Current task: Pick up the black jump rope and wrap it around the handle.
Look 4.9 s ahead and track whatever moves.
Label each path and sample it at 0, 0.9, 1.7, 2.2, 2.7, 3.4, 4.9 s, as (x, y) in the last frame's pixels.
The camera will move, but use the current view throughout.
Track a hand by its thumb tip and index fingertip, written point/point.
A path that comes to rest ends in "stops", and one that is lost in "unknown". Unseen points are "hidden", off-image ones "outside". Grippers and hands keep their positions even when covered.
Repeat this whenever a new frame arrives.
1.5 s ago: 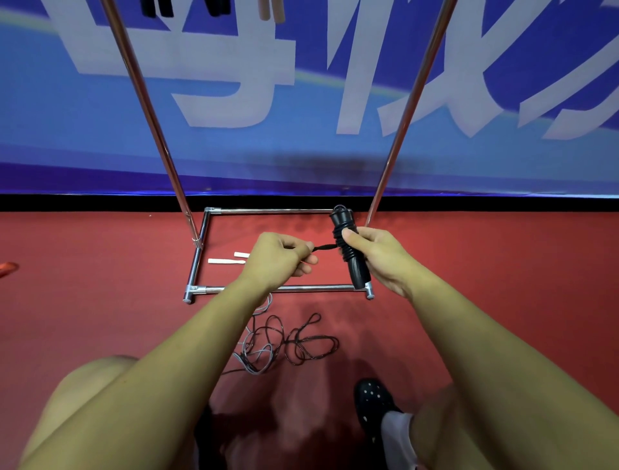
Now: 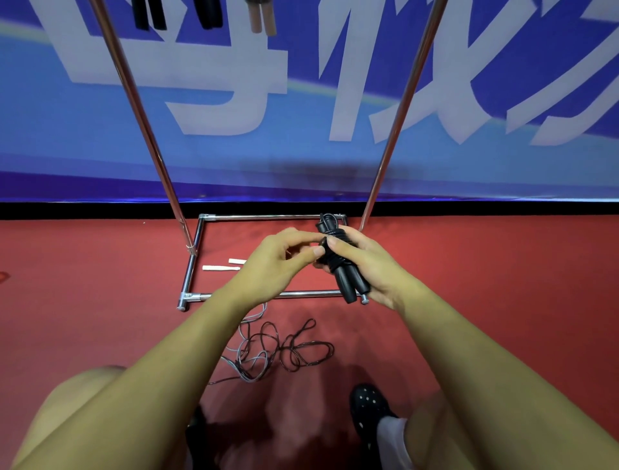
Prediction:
black jump rope: (340, 257) (335, 246) (342, 257) (340, 265) (338, 271) (344, 287) (323, 259)
left hand: (318, 248)/(330, 235) (293, 213)/(296, 210) (304, 230)/(312, 224) (305, 233)/(315, 222) (307, 241)/(303, 235) (319, 249)/(315, 244) (310, 228)/(304, 223)
right hand: (326, 240)/(320, 234) (328, 232)/(317, 211) (337, 229)/(312, 216) (333, 236)/(305, 229) (329, 244)/(306, 228) (323, 235)/(309, 247) (324, 228)/(318, 222)

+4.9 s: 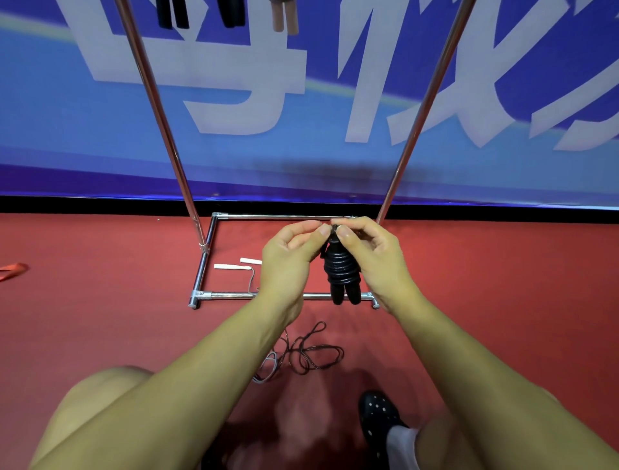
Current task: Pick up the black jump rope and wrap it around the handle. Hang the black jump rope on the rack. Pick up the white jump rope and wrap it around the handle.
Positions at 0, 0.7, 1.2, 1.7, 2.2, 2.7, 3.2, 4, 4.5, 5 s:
black jump rope: (340, 265) (320, 260) (325, 235) (328, 205) (346, 33) (343, 26) (340, 12) outside stops
left hand: (328, 232)/(322, 227) (326, 213)/(333, 241) (336, 217)/(339, 223) (367, 121)/(367, 154) outside outside outside outside (293, 257)/(285, 254) (266, 338)/(260, 338)
right hand: (343, 233)/(336, 227) (338, 223)/(329, 218) (359, 209)/(350, 207) (388, 97)/(392, 92) outside outside outside outside (324, 267)/(326, 248) (300, 340)/(303, 328)

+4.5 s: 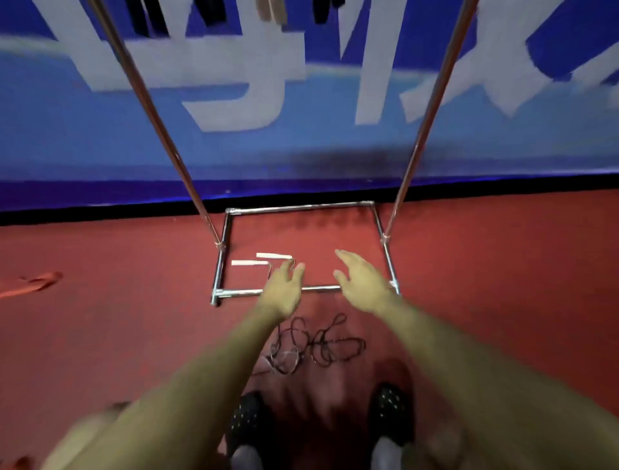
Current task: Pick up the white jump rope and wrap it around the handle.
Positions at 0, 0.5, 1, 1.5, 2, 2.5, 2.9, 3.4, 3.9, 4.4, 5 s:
white-handled jump rope with gray cord: (263, 260) (263, 260) (263, 260) (279, 253) (315, 239) (431, 284) (397, 297) (391, 254) (365, 279) (370, 229) (430, 228)
left hand: (303, 265)/(295, 260) (286, 338)/(280, 337) (268, 290)/(267, 300) (281, 284)/(275, 287) (325, 255)/(327, 262) (345, 159)/(346, 172) (332, 228)/(359, 249) (333, 216)/(344, 230) (347, 228)/(354, 245) (314, 221)/(337, 232) (346, 249)/(357, 268)
right hand: (337, 272)/(338, 251) (319, 340)/(322, 326) (297, 295)/(303, 284) (297, 278)/(294, 294) (332, 266)/(338, 243) (389, 255)/(402, 273) (358, 252)/(331, 240) (363, 227)/(350, 228) (342, 263)/(329, 269) (367, 232)/(334, 231) (411, 208)/(400, 196)

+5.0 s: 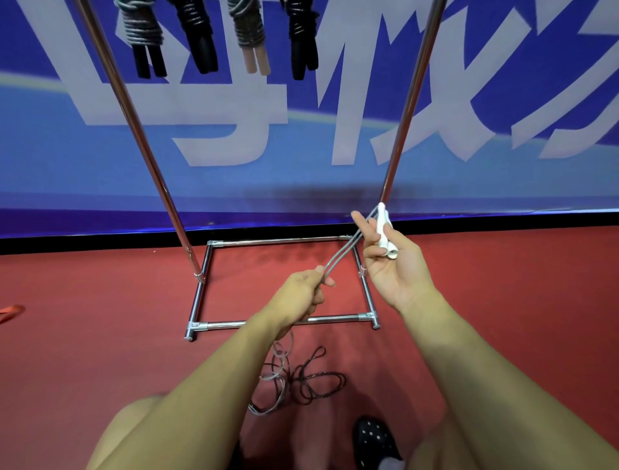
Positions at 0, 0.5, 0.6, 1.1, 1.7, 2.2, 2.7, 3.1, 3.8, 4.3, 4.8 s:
white-handled jump rope with gray cord: (386, 233) (327, 329) (313, 350) (319, 347) (335, 236) (324, 237) (319, 235) (318, 235) (322, 228) (331, 228) (321, 242)
left hand: (321, 267)/(332, 286) (334, 298)/(324, 295) (332, 308)/(316, 307) (318, 318)/(301, 334) (318, 242)/(330, 254) (317, 240)/(329, 248) (317, 241)/(328, 255) (320, 244)/(325, 248) (323, 238)/(319, 271) (331, 259)/(332, 279) (310, 257)/(323, 273)
right hand: (378, 227)/(369, 218) (340, 346)/(339, 339) (321, 365)/(331, 356) (333, 357)/(333, 348) (342, 244)/(328, 249) (332, 235)/(323, 249) (333, 239)/(322, 245) (335, 231)/(336, 238) (328, 240)/(327, 231) (338, 239)/(342, 235) (328, 257)/(332, 244)

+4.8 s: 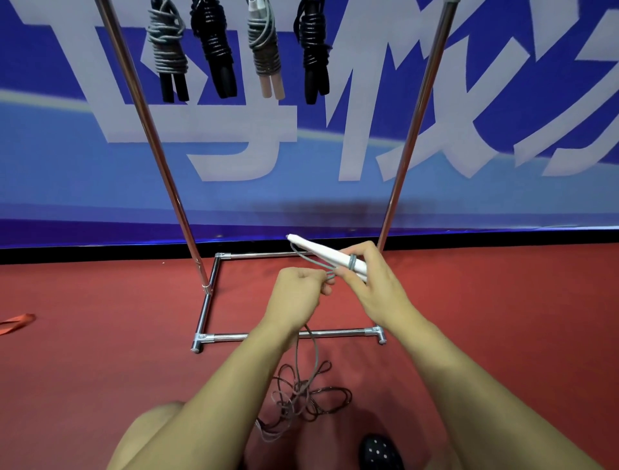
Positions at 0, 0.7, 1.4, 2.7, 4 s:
white-handled jump rope with gray cord: (331, 256) (331, 267) (360, 254) (348, 272) (344, 275)
left hand: (320, 270)/(333, 286) (340, 269)/(333, 304) (337, 271)/(332, 302) (344, 272)/(327, 304) (346, 275)/(316, 308)
right hand: (337, 270)/(342, 259) (327, 296)/(318, 279) (352, 271)/(344, 254) (339, 291)/(332, 280) (330, 308)/(338, 283)

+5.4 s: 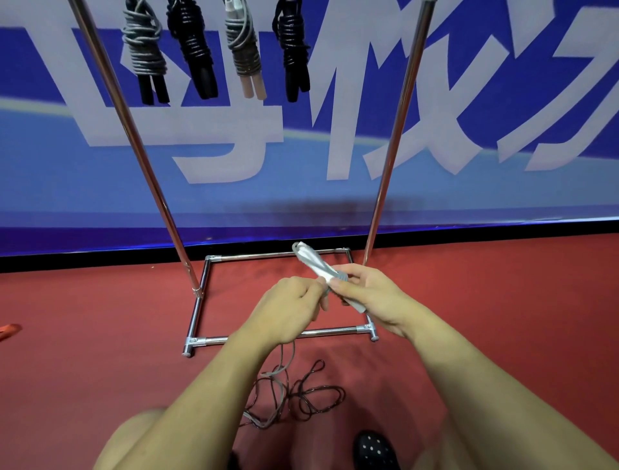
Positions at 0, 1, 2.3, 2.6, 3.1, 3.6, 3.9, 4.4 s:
white-handled jump rope with gray cord: (328, 274) (353, 263) (332, 282) (329, 277) (333, 277) (336, 276) (337, 266) (330, 276)
left hand: (322, 278)/(322, 312) (328, 282)/(329, 310) (333, 276)/(324, 321) (330, 269)/(325, 308) (337, 276)/(343, 298) (334, 277)/(317, 330) (341, 285)/(328, 304) (320, 266)/(334, 304)
right hand: (329, 283)/(325, 274) (339, 279)/(340, 270) (322, 299)/(317, 289) (335, 276)/(318, 277) (337, 273)/(325, 284) (344, 270)/(326, 271) (345, 264)/(333, 258) (331, 287)/(329, 268)

